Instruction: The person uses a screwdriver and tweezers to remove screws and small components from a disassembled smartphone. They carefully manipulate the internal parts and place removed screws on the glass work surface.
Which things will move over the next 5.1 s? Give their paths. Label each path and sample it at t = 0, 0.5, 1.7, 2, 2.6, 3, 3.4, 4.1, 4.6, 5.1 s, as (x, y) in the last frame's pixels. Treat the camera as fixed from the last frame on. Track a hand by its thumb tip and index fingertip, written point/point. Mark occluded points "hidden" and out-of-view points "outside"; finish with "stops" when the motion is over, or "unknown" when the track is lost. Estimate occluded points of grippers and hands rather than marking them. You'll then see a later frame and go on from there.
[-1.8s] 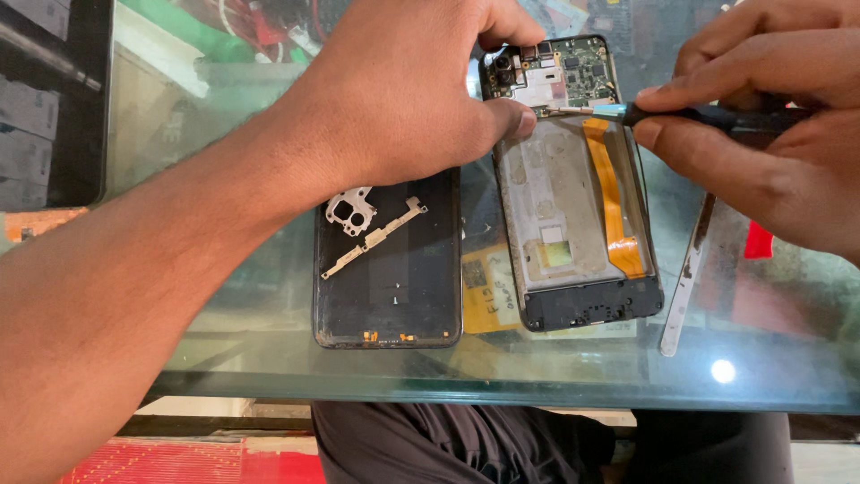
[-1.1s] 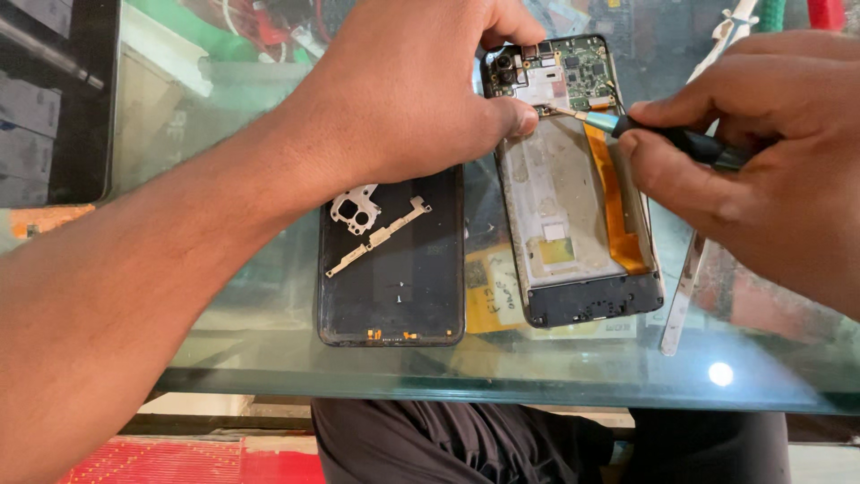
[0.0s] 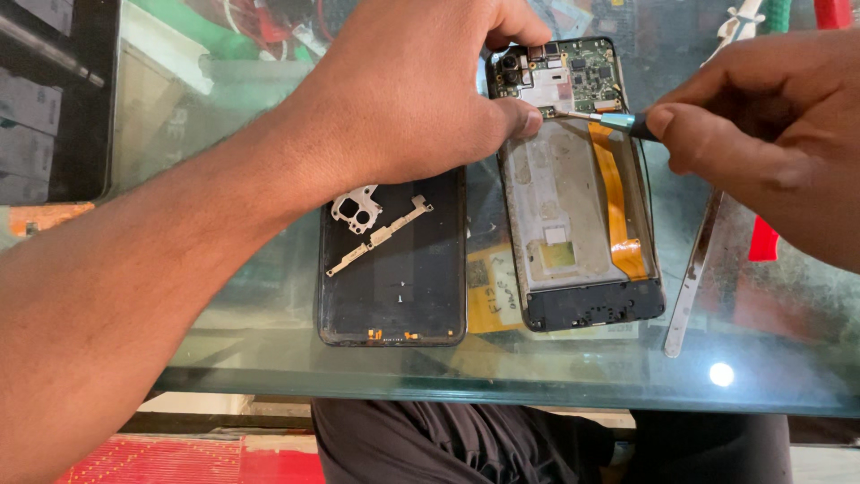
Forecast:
black and blue precision screwdriver: (680, 132) (663, 161) (679, 136) (671, 152) (684, 147) (671, 161) (663, 149) (665, 147) (669, 144) (672, 158)
right hand: (668, 122)/(664, 125) (630, 150)/(646, 127) (646, 127)/(651, 116) (641, 156)/(651, 126) (656, 149)/(664, 131) (643, 156)/(653, 144) (650, 134)/(647, 143) (670, 115)/(652, 117) (667, 128)/(669, 107) (646, 155)/(652, 135)

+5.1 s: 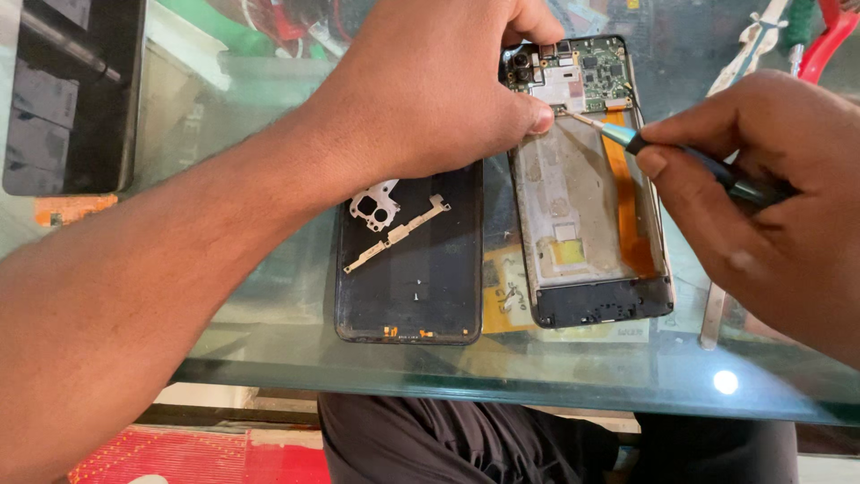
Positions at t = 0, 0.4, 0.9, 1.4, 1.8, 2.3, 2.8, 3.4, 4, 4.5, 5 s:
opened smartphone chassis with circuit board and orange flex cable: (587, 183) (588, 183) (587, 179) (591, 172) (582, 179) (587, 179) (588, 179) (604, 172) (604, 165) (613, 154) (611, 164)
black and blue precision screwdriver: (685, 163) (680, 164) (698, 150) (676, 145) (824, 33) (698, 137) (695, 145) (693, 150) (674, 155) (666, 147) (734, 88)
left hand: (550, 119)/(545, 45) (551, 119)/(545, 48) (543, 121)/(542, 49) (546, 118)/(542, 54) (544, 114)/(548, 33) (547, 114)/(546, 30) (550, 115)/(548, 42) (560, 119)/(540, 64) (557, 121)/(531, 59) (560, 111)/(530, 58) (542, 117)/(520, 64)
right hand: (659, 158)/(666, 139) (652, 159)/(659, 133) (655, 146)/(647, 120) (654, 154)/(653, 119) (754, 43)/(752, 26) (657, 136)/(657, 96) (653, 135)/(652, 104) (651, 136)/(653, 99) (640, 159)/(653, 129) (663, 161)/(663, 141) (764, 70)/(777, 46)

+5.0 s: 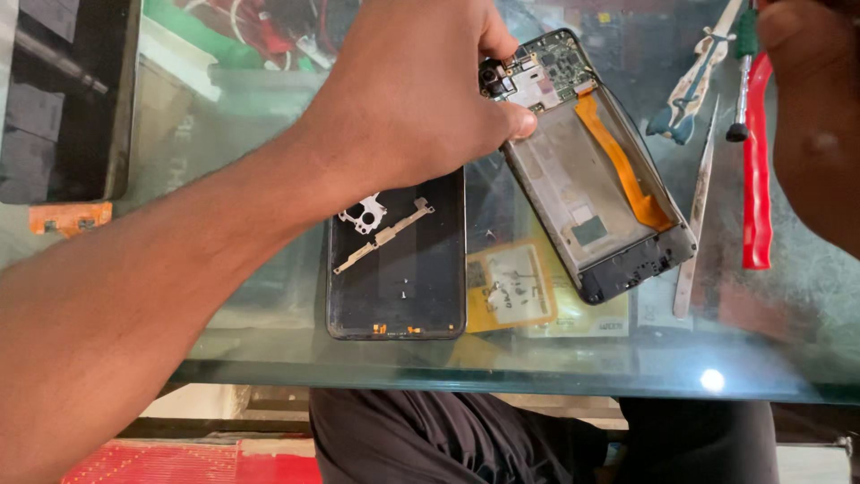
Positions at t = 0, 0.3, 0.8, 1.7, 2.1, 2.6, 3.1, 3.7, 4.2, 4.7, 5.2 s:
opened smartphone chassis with circuit board and orange flex cable: (589, 168) (589, 168) (570, 182) (572, 192) (572, 197) stops
black and blue precision screwdriver: (698, 96) (737, 60) (648, 132) (639, 10) (582, 33) (581, 36) (582, 38) (582, 39) (579, 37) (565, 28) (542, 84)
left hand: (522, 125)/(500, 75) (526, 119)/(502, 91) (533, 105)/(501, 82) (520, 139)/(528, 67) (516, 139)/(529, 62) (521, 136)/(531, 60) (521, 136)/(529, 58) (523, 138)/(524, 59) (521, 137)/(525, 62) (521, 138)/(523, 85) (525, 145)/(481, 113)
right hand: (725, 80)/(735, 58) (685, 72)/(701, 33) (615, 129)/(618, 96) (644, 30)/(639, 13) (619, 32)/(604, 33) (638, 23)/(600, 31) (639, 24)/(603, 42) (615, 39)/(598, 55) (585, 80)/(605, 57) (543, 109)/(596, 52) (556, 110)/(557, 25)

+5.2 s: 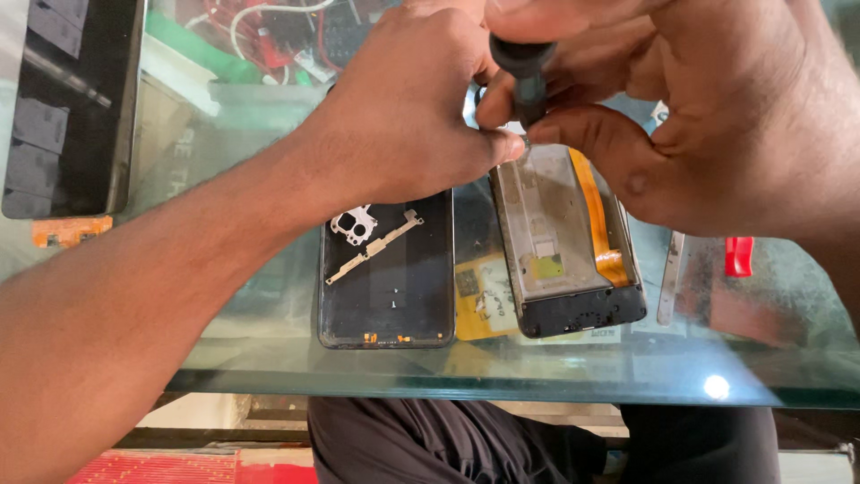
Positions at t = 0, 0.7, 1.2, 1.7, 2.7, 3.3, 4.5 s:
opened smartphone chassis with circuit board and orange flex cable: (562, 207) (560, 207) (561, 205) (559, 206) (550, 209) (550, 214) (536, 215)
black and blue precision screwdriver: (529, 97) (539, 85) (560, 68) (547, 70) (685, 15) (645, 81) (711, 68)
red-handled cleaning brush: (738, 253) (738, 253) (738, 253) (738, 253) (738, 253) (738, 253) (717, 188)
left hand: (517, 156)/(473, 125) (510, 148)/(488, 103) (512, 150)/(510, 95) (509, 150)/(498, 100) (522, 143)/(513, 82) (517, 146)/(501, 83) (510, 144)/(500, 87)
right hand: (544, 121)/(542, 41) (516, 141)/(539, 62) (534, 139)/(573, 58) (538, 126)/(583, 89) (630, 42)/(614, 40) (554, 129)/(584, 61) (712, 247)/(684, 239)

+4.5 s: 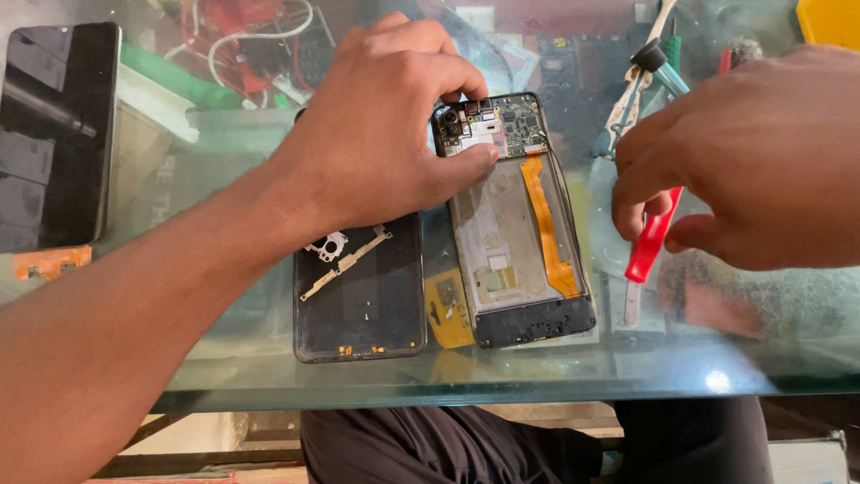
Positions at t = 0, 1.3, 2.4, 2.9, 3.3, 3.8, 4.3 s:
opened smartphone chassis with circuit board and orange flex cable: (515, 222) (523, 209) (539, 207) (540, 208) (541, 206) (542, 205) (547, 198)
long metal tweezers: (637, 242) (829, 314) (633, 147) (632, 205) (632, 204) (615, 239) (630, 202)
red-handled cleaning brush: (675, 188) (716, 251) stops
left hand: (485, 155)/(471, 101) (479, 131)/(483, 87) (492, 161)/(482, 109) (496, 160)/(487, 99) (492, 159)/(478, 110) (494, 156)/(484, 102) (491, 159)/(483, 110)
right hand: (688, 244)/(661, 238) (838, 344)/outside (569, 160)/(576, 149) (570, 191)/(571, 161) (563, 190)/(575, 163) (556, 200)/(572, 179) (563, 180)/(580, 156)

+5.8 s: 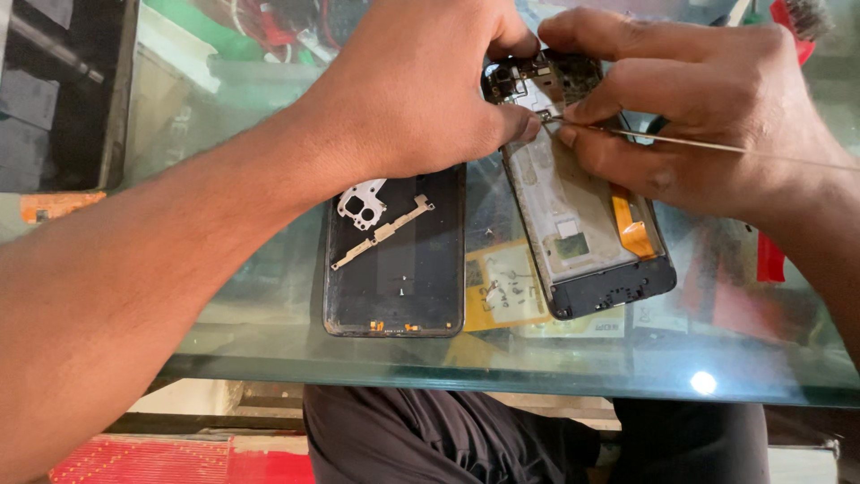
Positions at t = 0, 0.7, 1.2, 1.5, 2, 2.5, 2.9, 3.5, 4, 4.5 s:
opened smartphone chassis with circuit board and orange flex cable: (579, 186) (574, 185) (567, 200) (563, 201) (564, 201) (559, 197) (549, 195) (557, 210) (598, 169) (598, 170)
long metal tweezers: (712, 147) (714, 180) (720, 104) (713, 126) (702, 150) (708, 200) (672, 225) (706, 148) (734, 85) (711, 131)
left hand: (528, 133)/(523, 60) (528, 131)/(513, 63) (539, 135)/(537, 53) (520, 143)/(525, 62) (524, 143)/(517, 68) (512, 132)/(507, 68) (505, 121)/(507, 66) (522, 145)/(524, 77) (524, 138)/(528, 36) (520, 137)/(491, 88)
right hand: (577, 137)/(587, 111) (568, 137)/(608, 128) (601, 87)/(613, 80) (587, 141)/(598, 113) (579, 142)/(590, 120) (567, 144)/(623, 141) (564, 167)/(620, 159) (699, 89)/(725, 79) (599, 102)/(606, 84) (577, 129)/(588, 117)

